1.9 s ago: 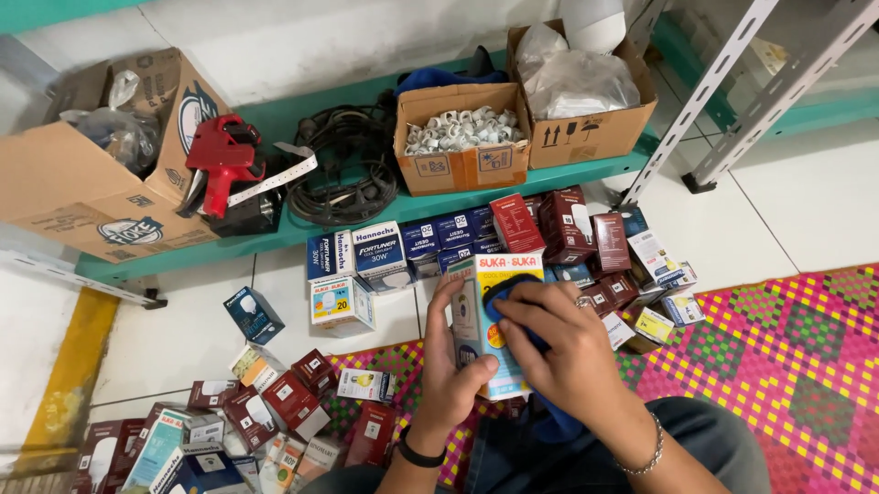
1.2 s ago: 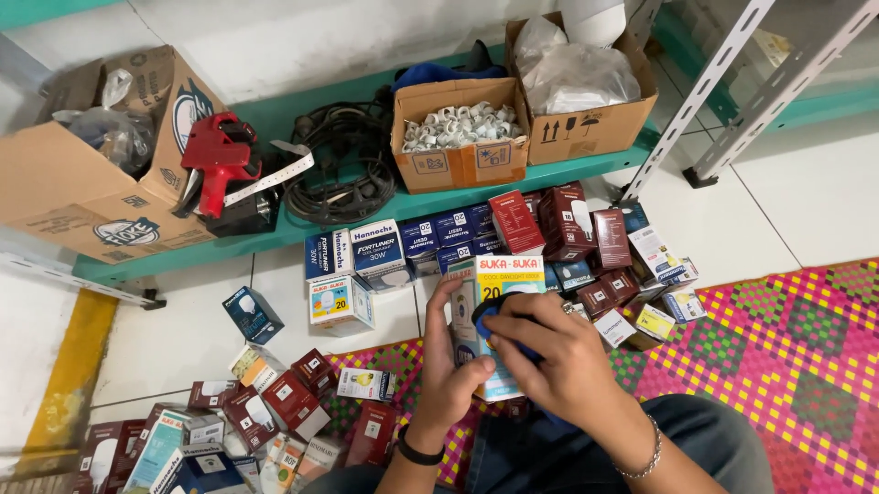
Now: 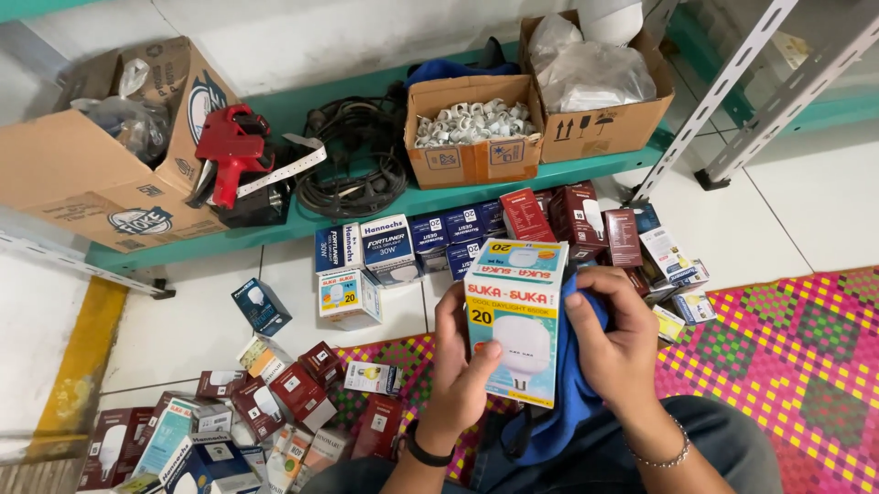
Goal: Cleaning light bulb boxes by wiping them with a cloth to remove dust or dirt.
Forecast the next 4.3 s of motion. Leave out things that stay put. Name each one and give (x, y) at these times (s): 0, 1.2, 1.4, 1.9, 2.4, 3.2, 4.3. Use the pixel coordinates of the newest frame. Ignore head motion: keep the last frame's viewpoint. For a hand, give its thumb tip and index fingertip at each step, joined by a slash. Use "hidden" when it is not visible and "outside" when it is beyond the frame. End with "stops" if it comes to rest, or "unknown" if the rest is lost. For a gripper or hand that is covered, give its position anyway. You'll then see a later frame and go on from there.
Suka-Suka light blue bulb box: (515, 322) (451, 303) (448, 299) (394, 325) (216, 482) stops
blue cleaning cloth: (563, 384) (515, 348) (510, 344) (467, 359) (504, 373) (509, 401) (497, 380)
yellow Pioline filament bulb box: hidden (791, 365) (791, 365) (791, 365) (635, 340) (477, 315) (468, 346)
left hand: (494, 346)/(472, 282) (455, 308)/(419, 293) (450, 302)/(422, 292) (394, 323)/(356, 302) (485, 328)/(481, 306) (490, 328)/(463, 302) (484, 365)/(455, 315)
right hand: (571, 303)/(573, 287) (483, 291)/(481, 285) (478, 286)/(475, 283) (441, 304)/(441, 300) (499, 300)/(496, 295) (503, 322)/(499, 317) (484, 338)/(478, 330)

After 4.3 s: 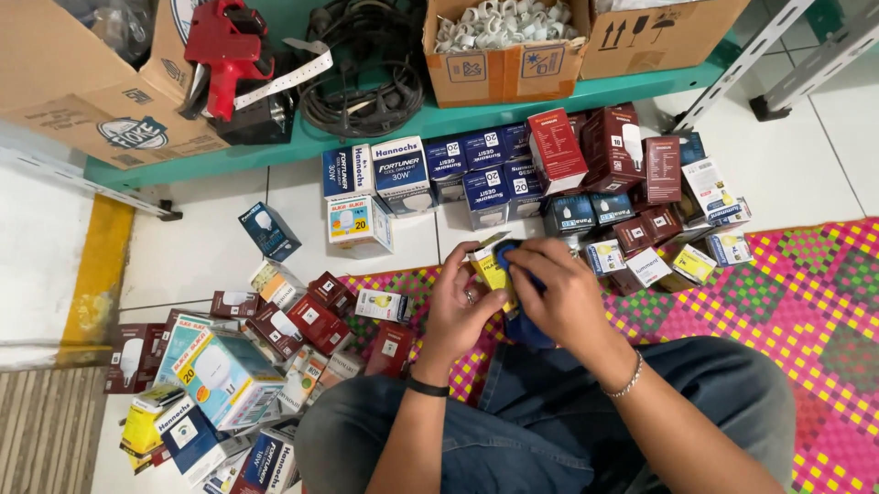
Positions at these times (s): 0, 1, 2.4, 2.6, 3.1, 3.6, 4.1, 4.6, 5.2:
blue cleaning cloth: (522, 309) (529, 307) (536, 356) (539, 347) (544, 306) (537, 296) (528, 305) (532, 304) (563, 311)
yellow Pioline filament bulb box: (493, 272) (502, 276) (511, 285) (514, 281) (515, 283) (515, 282) (512, 277) (507, 272) (514, 290)
left hand: (508, 294)/(478, 242) (509, 304)/(482, 247) (502, 303)/(475, 245) (513, 305)/(481, 244) (527, 312)/(503, 258) (518, 323)/(502, 263) (511, 320)/(494, 264) (508, 318)/(482, 269) (525, 324)/(510, 284)
right hand: (510, 265)/(504, 256) (515, 302)/(513, 291) (546, 283)/(548, 269) (548, 280)/(548, 267) (539, 275)/(530, 264) (536, 293)/(534, 273) (526, 312)/(521, 292) (529, 314)/(523, 296) (552, 296)/(547, 282)

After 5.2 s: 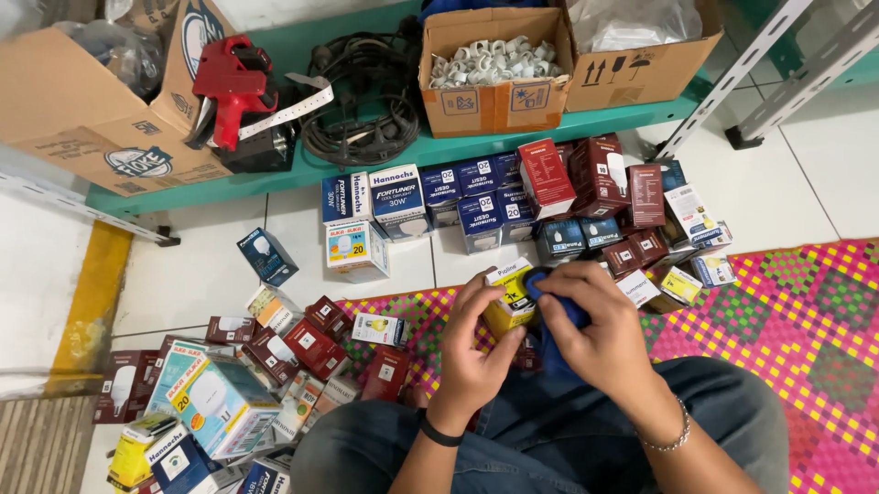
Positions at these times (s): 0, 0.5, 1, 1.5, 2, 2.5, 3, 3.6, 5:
blue cleaning cloth: (556, 318) (519, 320) (506, 316) (502, 310) (533, 304) (542, 328) (537, 352) (524, 336) (501, 287)
yellow Pioline filament bulb box: (508, 299) (502, 302) (508, 299) (507, 298) (504, 311) (505, 310) (482, 304) (484, 312) (498, 326)
left hand: (520, 333)/(505, 292) (508, 332)/(494, 280) (509, 330)/(503, 285) (510, 330)/(506, 286) (507, 334)/(501, 286) (517, 336)/(499, 286) (447, 294)/(444, 257) (466, 304)/(475, 267) (476, 302)/(489, 277)
right hand: (546, 304)/(540, 290) (520, 335)/(512, 320) (509, 336)/(502, 317) (507, 329)/(500, 312) (524, 300)/(523, 285) (532, 298)/(531, 284) (518, 342)/(513, 328) (506, 314)/(500, 299) (503, 308)/(500, 295)

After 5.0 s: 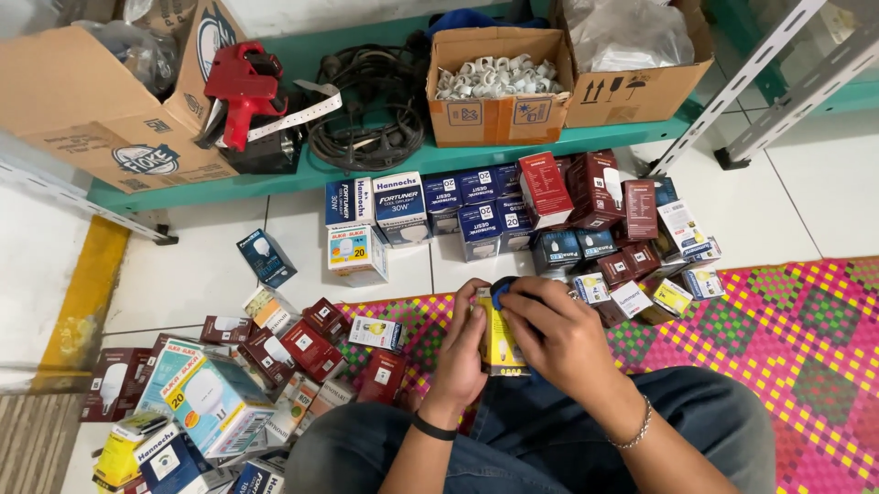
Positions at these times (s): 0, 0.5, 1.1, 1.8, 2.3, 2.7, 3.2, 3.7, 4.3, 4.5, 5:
blue cleaning cloth: (505, 292) (501, 325) (490, 341) (532, 327) (551, 335) (538, 350) (560, 354) (532, 322) (532, 320) (547, 315) (526, 323)
yellow Pioline filament bulb box: (500, 332) (503, 328) (492, 318) (500, 315) (509, 325) (499, 318) (511, 322) stops
left hand: (478, 307)/(492, 283) (476, 304)/(492, 280) (460, 301)/(473, 273) (509, 340)/(485, 277) (518, 357)/(499, 287) (502, 334)/(486, 286) (514, 349)/(501, 301) (520, 347)/(508, 288) (529, 350)/(515, 293) (525, 351)/(515, 295) (520, 350)/(514, 294)
right hand: (507, 314)/(505, 301) (503, 344)/(499, 329) (494, 364)/(488, 349) (523, 333)/(521, 317) (531, 316)/(531, 304) (525, 342)/(523, 330) (550, 313)/(550, 302) (525, 334)/(520, 324) (530, 331)/(523, 319) (536, 315)/(533, 306) (523, 332)/(520, 324)

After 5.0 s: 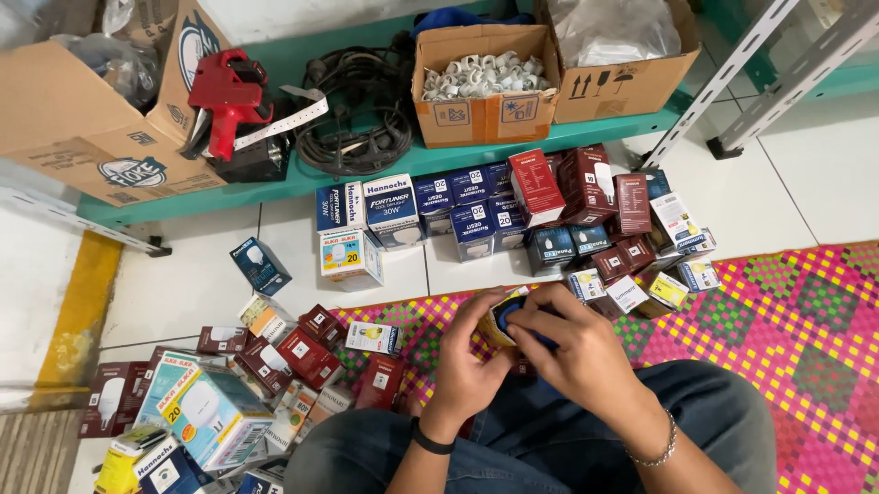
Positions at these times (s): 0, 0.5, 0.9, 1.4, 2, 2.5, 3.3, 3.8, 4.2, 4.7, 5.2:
blue cleaning cloth: (519, 324) (534, 384) (524, 361) (531, 365) (540, 340) (545, 355) (545, 344) (543, 338) (517, 319) (519, 323) (531, 310)
yellow Pioline filament bulb box: (501, 320) (499, 316) (490, 318) (491, 310) (498, 303) (508, 312) (500, 312) (503, 310) (497, 299) (498, 303) (501, 315)
left hand: (515, 351)/(507, 295) (505, 342)/(483, 278) (474, 322)/(476, 273) (493, 328)/(450, 268) (505, 330)/(472, 276) (508, 337)/(482, 283) (483, 326)/(466, 276) (503, 335)/(484, 277) (513, 341)/(478, 282) (509, 347)/(485, 284) (518, 353)/(497, 290)
right hand: (517, 333)/(514, 325) (537, 314)/(531, 306) (520, 347)/(515, 337) (529, 323)/(523, 310) (526, 311)/(531, 295) (544, 306)/(541, 296) (536, 307)/(536, 291) (528, 318)/(533, 301) (523, 340)/(519, 325) (527, 342)/(520, 327) (525, 318)/(524, 302)

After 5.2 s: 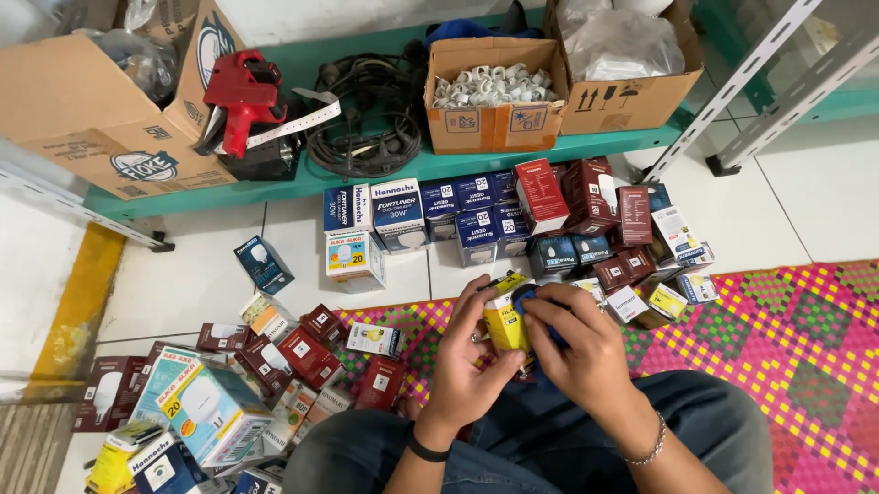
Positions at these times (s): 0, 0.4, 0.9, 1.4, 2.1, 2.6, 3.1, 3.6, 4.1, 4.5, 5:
blue cleaning cloth: (536, 313) (519, 327) (513, 317) (512, 316) (518, 339) (534, 334) (531, 355) (531, 368) (538, 339) (537, 343) (528, 336)
left hand: (521, 355)/(503, 292) (511, 345)/(487, 283) (514, 355)/(501, 287) (515, 358)/(504, 292) (494, 344)/(474, 280) (497, 350)/(477, 283) (510, 336)/(483, 272) (492, 333)/(474, 271) (484, 341)/(481, 275) (520, 369)/(479, 275) (519, 363)/(487, 271)
right hand: (529, 320)/(529, 305) (522, 343)/(520, 328) (520, 337)/(513, 322) (519, 336)/(513, 321) (512, 344)/(508, 332) (520, 330)/(520, 316) (522, 290)/(518, 282) (528, 310)/(524, 304) (525, 313)/(522, 308) (518, 317)/(515, 313) (507, 333)/(505, 320)

